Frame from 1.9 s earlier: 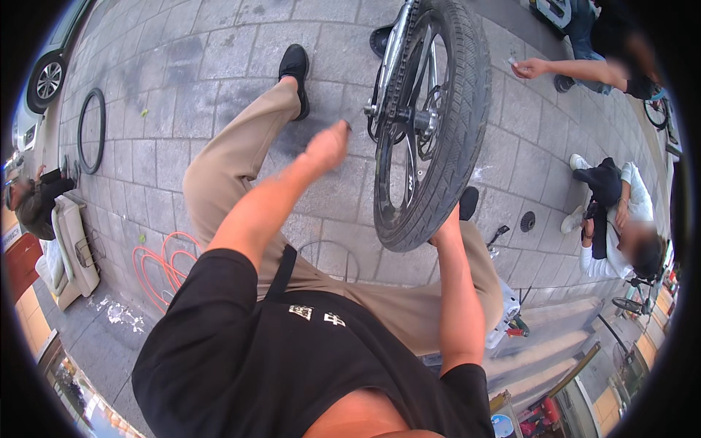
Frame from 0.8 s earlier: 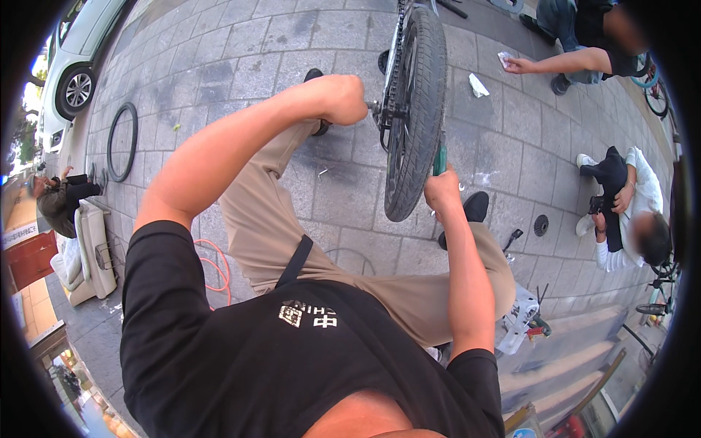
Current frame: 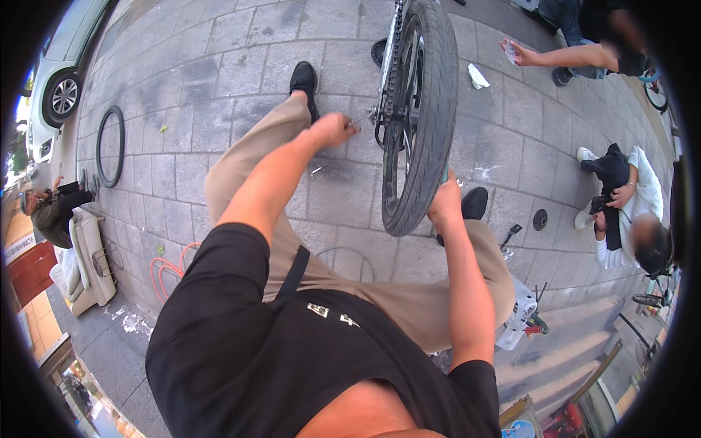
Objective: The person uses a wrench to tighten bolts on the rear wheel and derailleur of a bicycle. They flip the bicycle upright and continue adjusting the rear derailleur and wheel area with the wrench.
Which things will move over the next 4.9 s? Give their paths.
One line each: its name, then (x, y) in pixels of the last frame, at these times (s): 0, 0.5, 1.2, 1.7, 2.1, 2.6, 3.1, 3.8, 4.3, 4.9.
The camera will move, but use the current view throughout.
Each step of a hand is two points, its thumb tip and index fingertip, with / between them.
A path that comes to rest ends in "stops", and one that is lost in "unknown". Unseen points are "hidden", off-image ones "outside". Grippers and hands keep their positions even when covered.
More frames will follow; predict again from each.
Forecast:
silver wrench: (359, 122) (377, 84) (362, 133) (364, 111) (368, 76) (367, 101) (366, 128) (367, 125) (340, 105) (347, 116)
green-handled pliers: (446, 173) (443, 170) (439, 159) (438, 154) (438, 150) (437, 146) (438, 147) (442, 175) (440, 160) (437, 144)
left hand: (359, 130)/(345, 131) (363, 76)/(355, 72) (361, 170)/(351, 172) (366, 98)/(362, 98) (368, 46)/(370, 43) (372, 125)/(367, 120) (370, 155)/(357, 157) (366, 123)/(362, 121) (333, 111)/(333, 105) (341, 130)/(326, 136)

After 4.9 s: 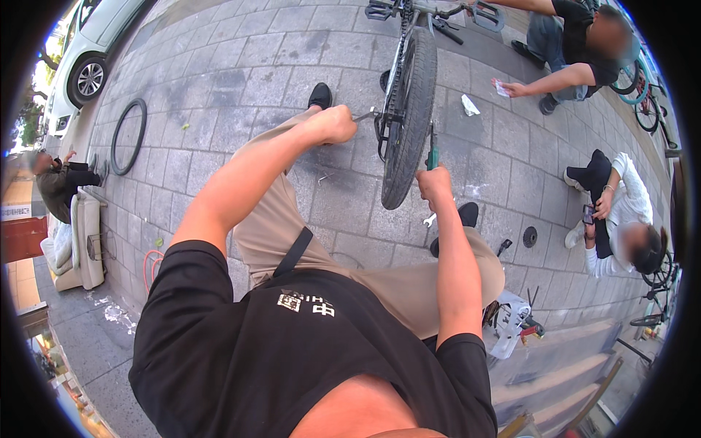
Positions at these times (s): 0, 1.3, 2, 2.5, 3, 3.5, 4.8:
silver wrench: (360, 117) (375, 134) (350, 133) (387, 60) (380, 60) (368, 50) (340, 50)
green-handled pliers: (433, 153) (445, 171) (458, 171) (446, 144) (446, 138) (443, 184) hidden
bicycle rear wheel: (409, 118) (409, 118) (409, 118) (409, 118) (409, 118) (409, 118) (424, 117)
bicycle pedal and crank: (487, 15) (487, 15) (487, 15) (487, 15) (487, 15) (487, 15) (502, 4)
left hand: (355, 127)/(342, 133) (373, 160)/(367, 155) (357, 153)/(347, 155) (400, 77)/(397, 80) (395, 80)/(390, 82) (372, 61)/(377, 73) (350, 52)/(355, 62)
right hand: (419, 176)/(426, 170) (423, 177)/(428, 173) (446, 180)/(444, 185) (440, 161)/(438, 164) (438, 156)/(437, 161) (441, 184)/(448, 189) (513, 17)/(510, 7)

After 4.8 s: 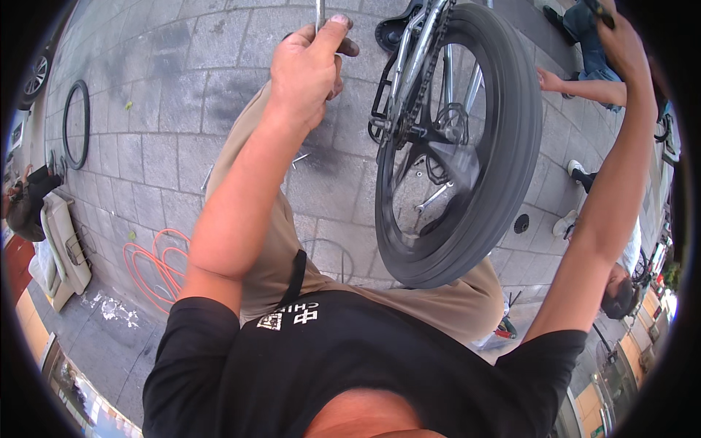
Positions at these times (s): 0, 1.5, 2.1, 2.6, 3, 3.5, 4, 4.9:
silver wrench: (320, 15) (303, 12) (301, 12) (268, 14) (270, 16) (276, 12) (274, 8) (282, 93)
bicycle rear wheel: (451, 145) (452, 142) (448, 141) (481, 126) (448, 142) (450, 143) (447, 145) (465, 255)
bicycle pedal and crank: (598, 11) (512, 47) outside (590, 10) outside (518, 58) (516, 58) hidden
left hand: (338, 22)/(347, 35) (321, 30)/(334, 43) (314, 30)/(327, 43) (288, 29)/(302, 35) (291, 30)/(305, 42) (303, 23)/(314, 35) (301, 17)/(317, 23) (293, 96)/(318, 99)
right hand: (596, 24)/(594, 7) (497, 58)/(498, 44) outside (595, 38)/(599, 28) outside (516, 76)/(519, 73) (513, 73)/(517, 69) (386, 231)/(443, 201)

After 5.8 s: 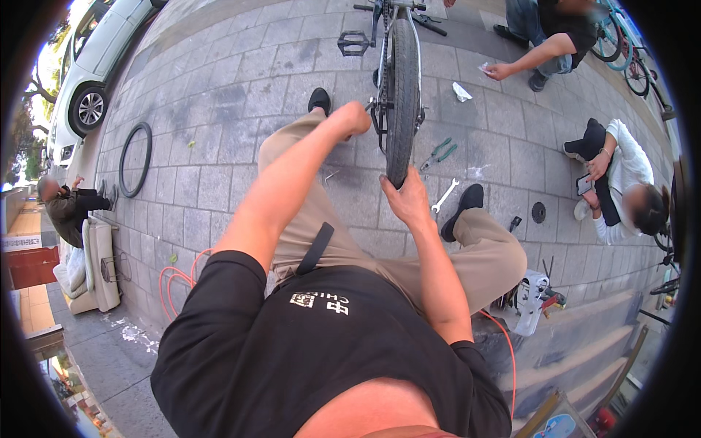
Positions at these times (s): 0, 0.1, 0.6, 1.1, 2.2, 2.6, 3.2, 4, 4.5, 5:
bicycle rear wheel: (401, 106) (399, 107) (397, 100) (400, 99) (398, 97) (385, 96) (398, 96) (398, 100) stops
left hand: (358, 124)/(353, 131) (362, 116)/(357, 126) (377, 132)/(372, 138) (369, 140)/(363, 140) (364, 118)/(360, 137) (342, 114)/(340, 123) (367, 120)/(356, 126) (367, 132)/(354, 135) (366, 132)/(355, 133) (366, 137)/(355, 138)
right hand: (388, 182)/(402, 163) (385, 182)/(400, 163) (385, 160)/(396, 150) (384, 161)/(396, 145) (387, 157)/(396, 146) (373, 161)/(388, 135) (385, 160)/(396, 147) (385, 161)/(397, 145) stops

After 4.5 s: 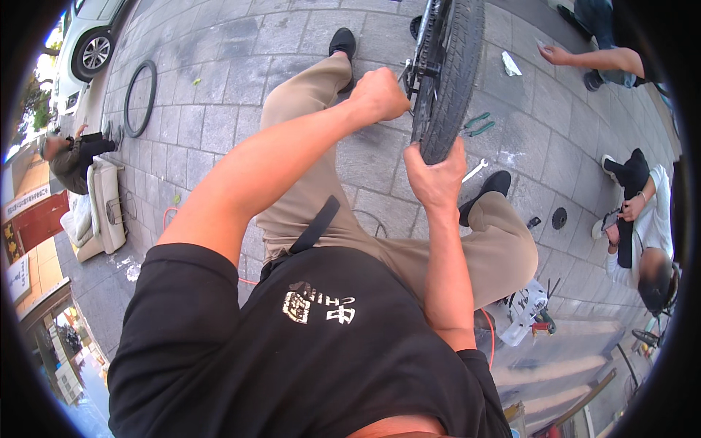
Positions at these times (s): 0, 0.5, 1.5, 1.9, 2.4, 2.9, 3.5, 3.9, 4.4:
silver wrench: (402, 74) (404, 75) (482, 125) (467, 116) (472, 115) (464, 81) (496, 79) (461, 82) (457, 160)
bicycle rear wheel: (447, 72) (446, 74) (433, 73) (433, 73) (438, 84) (434, 80) (441, 76) (427, 77) (428, 76)
left hand: (400, 102)/(386, 98) (399, 106)/(385, 104) (406, 6)/(407, 8) outside (485, 9)/outside (478, 12)/outside (479, 8)/outside (468, 7)/outside outside
right hand: (417, 147)/(436, 128) (413, 150)/(438, 124) (475, 148)/(477, 139) (462, 140)/(469, 131) (471, 130)/(474, 123) (472, 56)/(472, 67) (496, 75)/(490, 75) (471, 45)/(469, 57) (488, 168)/(475, 174)

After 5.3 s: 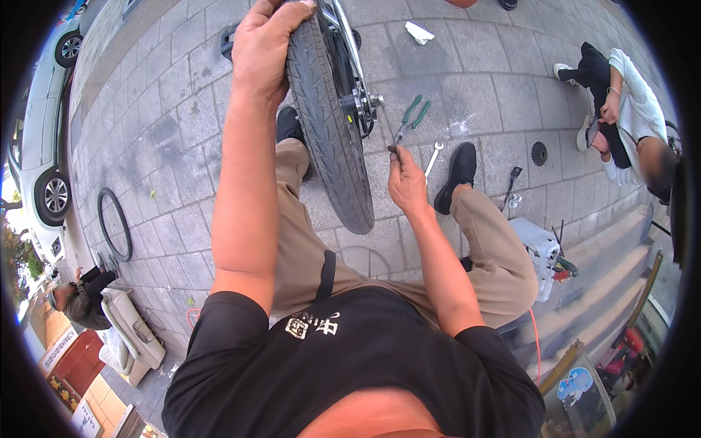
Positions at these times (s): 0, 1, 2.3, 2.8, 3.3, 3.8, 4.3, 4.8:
silver wrench: (389, 129) (380, 109) (390, 125) (408, 127) (386, 128) (397, 125) (388, 124) hidden
bicycle rear wheel: (332, 112) (348, 118) (343, 123) (353, 112) (337, 120) (352, 112) (343, 117) (374, 136)
left hand: (306, 5)/outside (333, 19)/outside (326, 13)/outside (335, 11)/outside (322, 12)/outside (333, 20)/outside (328, 13)/outside (344, 6)/outside
right hand: (393, 159)/(392, 151) (385, 115)/(379, 130) (395, 147)/(399, 140) (413, 150)/(412, 153) (391, 153)/(394, 140) (401, 152)/(403, 162) (390, 149)/(391, 143) (410, 137)/(404, 153)

